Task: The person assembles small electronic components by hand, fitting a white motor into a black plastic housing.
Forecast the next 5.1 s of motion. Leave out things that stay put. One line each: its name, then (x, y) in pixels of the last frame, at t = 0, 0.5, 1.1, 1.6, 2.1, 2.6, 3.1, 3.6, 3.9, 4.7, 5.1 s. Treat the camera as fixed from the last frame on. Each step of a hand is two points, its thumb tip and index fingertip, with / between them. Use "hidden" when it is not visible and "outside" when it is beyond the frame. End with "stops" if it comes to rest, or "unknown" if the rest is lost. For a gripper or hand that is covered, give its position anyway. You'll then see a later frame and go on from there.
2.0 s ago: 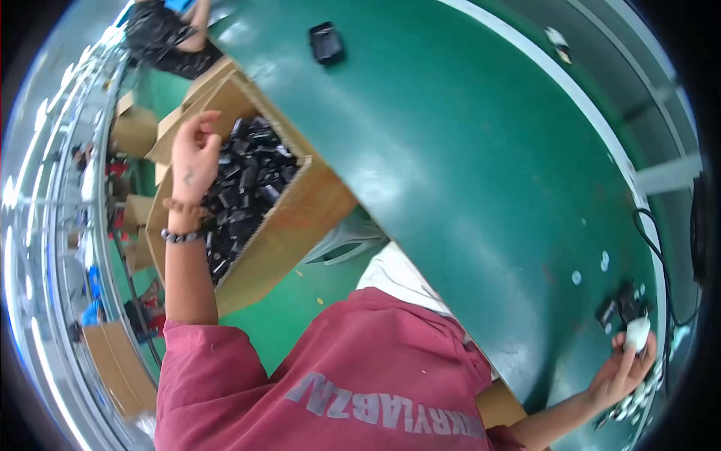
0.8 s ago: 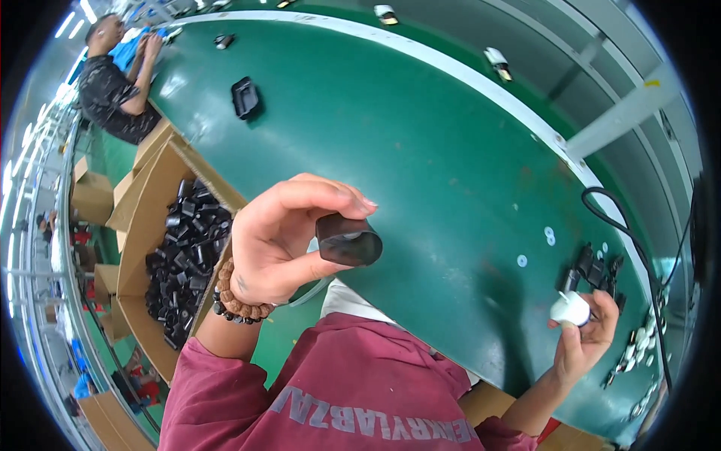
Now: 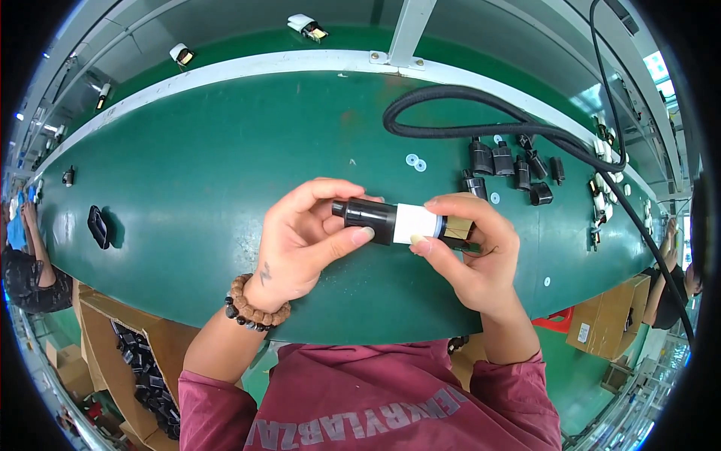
black plastic housing: (366, 219) (370, 234) (378, 240) (405, 235) (409, 239) (411, 251) (409, 252) (405, 247) (402, 246) (394, 245) (390, 227)
white motor assembly with circuit board: (431, 227) (434, 235) (432, 239) (412, 198) hidden hidden hidden hidden hidden (427, 210) (416, 243)
left hand: (362, 242)/(362, 191) (368, 257)/(362, 212) (375, 266)/(370, 223) (402, 273)/(393, 214) (405, 260)/(387, 210) (404, 271)/(396, 224) (408, 273)/(400, 226) (403, 274)/(390, 225) (402, 274)/(389, 224) (395, 281)/(388, 211) (380, 250)/(384, 228)
right hand: (421, 245)/(431, 210) (421, 253)/(426, 217) (418, 253)/(421, 224) (431, 216)/(421, 196) (422, 212)/(405, 210) (419, 219)/(408, 223) (414, 216)/(403, 227) (413, 218)/(405, 226) (415, 217)/(406, 223) (419, 247)/(422, 231) (416, 251)/(399, 199)

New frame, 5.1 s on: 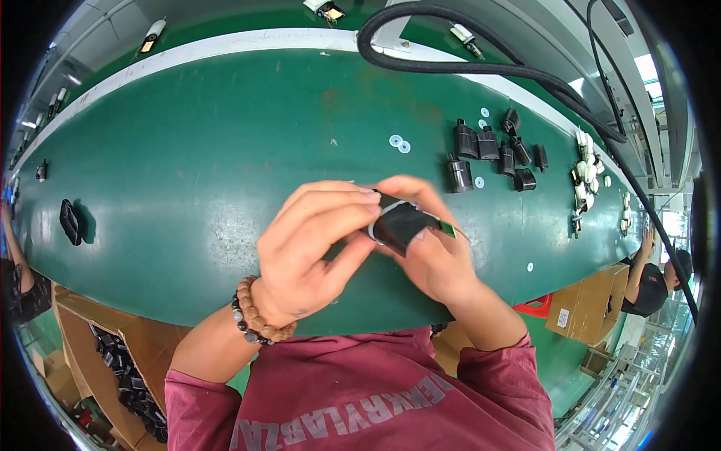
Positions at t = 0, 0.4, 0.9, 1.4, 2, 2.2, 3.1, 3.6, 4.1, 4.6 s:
black plastic housing: (377, 210) (403, 193) (408, 194) (399, 214) (401, 213) (403, 209) hidden hidden hidden hidden
white motor assembly with circuit board: (406, 227) (401, 247) (402, 246) (403, 262) (405, 261) (407, 258) hidden hidden hidden hidden
black plastic housing: hidden hidden hidden hidden hidden hidden hidden hidden (98, 373) (327, 164)
white motor assembly with circuit board: (152, 36) (152, 36) (152, 36) (152, 36) (152, 36) (152, 36) (152, 36) (247, 8) (217, 14) (363, 239)
left hand: (367, 234)/(374, 210) (387, 273)/(392, 215) (393, 280)/(398, 216) (386, 291)/(397, 202) (389, 291)/(393, 202) (390, 289)/(398, 203) (144, 345)/(139, 337) (145, 343)/(138, 338) (98, 378)/(76, 357) (324, 190)/(325, 145)
right hand: (406, 235)/(385, 180) (399, 243)/(423, 159) (401, 234)/(418, 168) (397, 250)/(406, 182) (400, 245)/(408, 182) (403, 244)/(412, 183) (521, 335)/(522, 327) (248, 0)/outside outside/(231, 7) (405, 231)/(397, 167)

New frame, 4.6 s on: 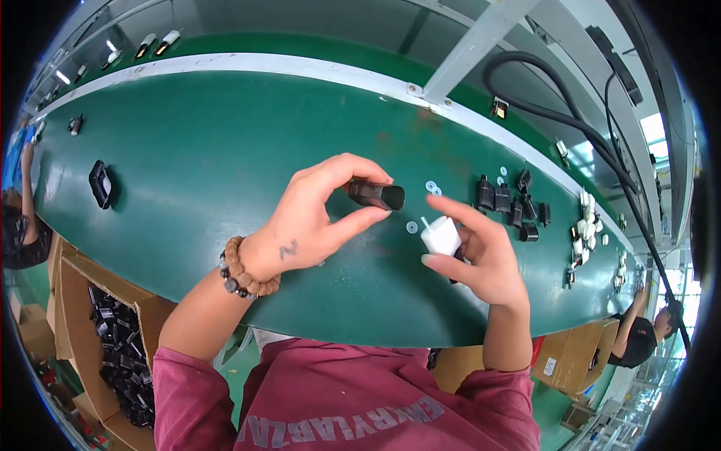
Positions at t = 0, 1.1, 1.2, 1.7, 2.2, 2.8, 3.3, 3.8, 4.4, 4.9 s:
black plastic housing: (377, 195) (382, 233) (383, 237) (386, 247) (394, 247) (397, 264) (399, 263) (402, 276) stops
white motor assembly with circuit board: (444, 240) (454, 242) (454, 243) (461, 245) (448, 241) (380, 224) hidden hidden hidden hidden
left hand: (370, 217)/(380, 180) (366, 254)/(387, 213) (368, 254)/(387, 212) (376, 264)/(393, 232) (384, 274)/(398, 227) (404, 297)/(402, 235) (402, 281)/(401, 231) (394, 285)/(401, 245) (399, 282)/(396, 240) (397, 288)/(395, 241)
right hand: (430, 260)/(431, 207) (428, 267)/(432, 242) (427, 266)/(432, 240) (425, 264)/(432, 239) (415, 267)/(433, 234) (415, 247)/(401, 217) (414, 235)/(389, 224) (408, 248)/(386, 232) (406, 244)/(388, 234) (399, 243)/(379, 243)

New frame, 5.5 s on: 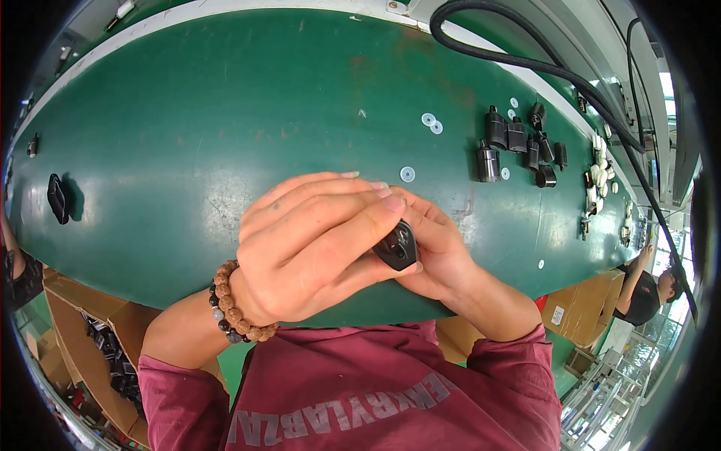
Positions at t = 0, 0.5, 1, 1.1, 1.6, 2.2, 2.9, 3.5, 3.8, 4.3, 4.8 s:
black plastic housing: (395, 245) (399, 242) (390, 219) (385, 221) (387, 219) (389, 199) (390, 202) (432, 185) (429, 188) (430, 192) (416, 209)
white motor assembly with circuit board: hidden hidden (448, 195) (444, 208) (447, 203) (430, 207) (433, 234) (422, 248) (421, 245) (419, 245) (418, 268)
left hand: (396, 267)/(396, 202) (393, 256)/(398, 201) (390, 244)/(398, 190) (384, 246)/(393, 197) (385, 237)/(394, 195) (376, 224)/(401, 195) (379, 237)/(413, 236) (396, 286)/(413, 235) (391, 273)/(408, 229) (393, 275)/(406, 230) (402, 287)/(411, 163)
right hand: (396, 194)/(370, 204) (398, 197)/(374, 202) (421, 227)/(419, 208) (414, 236)/(411, 221) (418, 243)/(462, 216) (399, 232)/(426, 224) (441, 247)/(405, 156) (413, 238)/(450, 156) (421, 227)/(442, 159) (417, 231)/(439, 166) (411, 239)/(428, 180)

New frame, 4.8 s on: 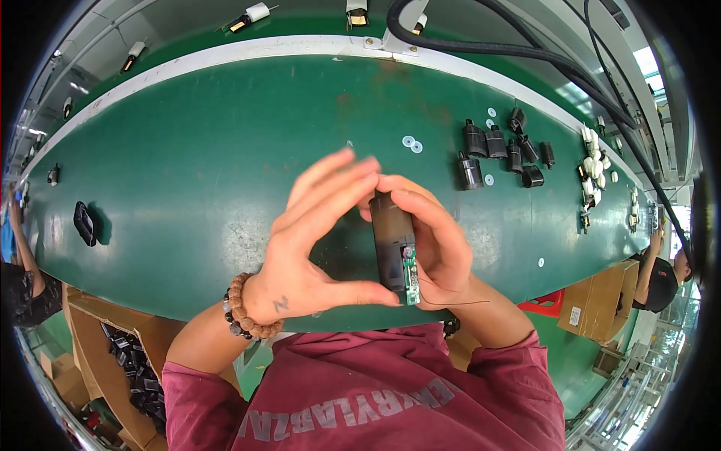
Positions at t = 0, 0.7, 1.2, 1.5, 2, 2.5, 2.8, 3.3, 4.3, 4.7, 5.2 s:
black plastic housing: (391, 218) (475, 282) hidden hidden hidden hidden hidden hidden hidden hidden hidden
white motor assembly with circuit board: (398, 268) (489, 317) hidden hidden hidden hidden hidden hidden hidden hidden hidden
black plastic housing: hidden hidden hidden hidden hidden (116, 355) (172, 259) (359, 178) (378, 213) (381, 220) (384, 217)
white motor assembly with circuit board: (419, 23) (419, 23) (419, 23) (419, 23) (462, 80) (498, 149) (413, 239) (443, 205) (441, 211) (440, 218) (438, 211)
left hand: (389, 288)/(377, 179) (261, 338)/(232, 247) (119, 334)/(115, 328) (165, 339)/(160, 329) (179, 335)/(171, 338) (125, 348)/(109, 342) (179, 270)/(151, 246) (358, 197)/(365, 154) (372, 233)/(387, 187) (374, 240)/(392, 191) (376, 238)/(389, 187)
right hand: (394, 246)/(396, 192) (479, 305)/(478, 256) (526, 332)/(530, 322) (504, 91)/(494, 89) (447, 16)/(444, 12) (513, 147)/(505, 102) (482, 231)/(443, 143) (431, 239)/(419, 185) (427, 231)/(426, 200) (420, 239)/(425, 206) (428, 229)/(435, 186)

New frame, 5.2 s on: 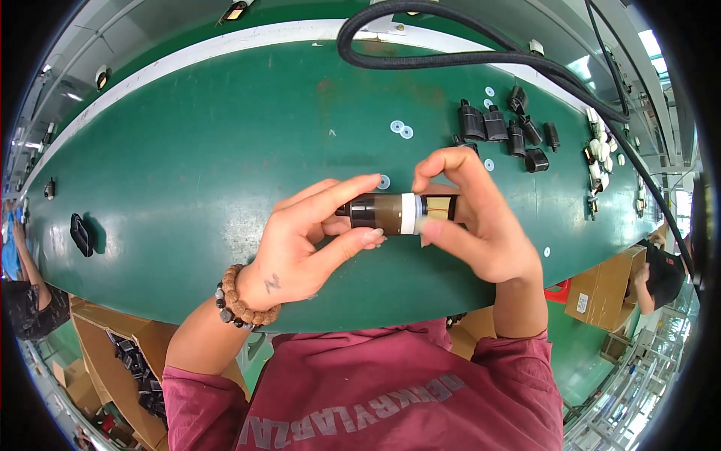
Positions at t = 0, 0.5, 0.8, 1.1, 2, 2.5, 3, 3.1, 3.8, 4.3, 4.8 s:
black plastic housing: (374, 213) (374, 208) (367, 211) (388, 252) (372, 218) (370, 209) (397, 194) (398, 195) (400, 196) (394, 211) (402, 213)
white motor assembly with circuit board: (428, 211) (420, 198) (401, 202) (398, 195) (391, 173) (403, 228) (394, 250) (395, 250) (404, 248) (404, 266) (409, 268)
left hand: (367, 236)/(379, 181) (367, 235)/(372, 175) (382, 251)/(371, 182) (386, 261)/(378, 212) (375, 256)/(373, 195) (360, 234)/(360, 201) (378, 278)/(381, 228) (378, 278)/(381, 229) (383, 280)/(378, 191) (385, 293)/(377, 185) (390, 295)/(381, 187)
right hand: (422, 225)/(429, 178) (404, 215)/(395, 185) (410, 197)/(394, 186) (396, 224)/(362, 215) (397, 232)/(390, 181) (389, 241)/(383, 167) (394, 241)/(410, 156) (394, 240)/(411, 157) (401, 231)/(406, 155) (403, 250)/(402, 181) (411, 260)/(411, 178)

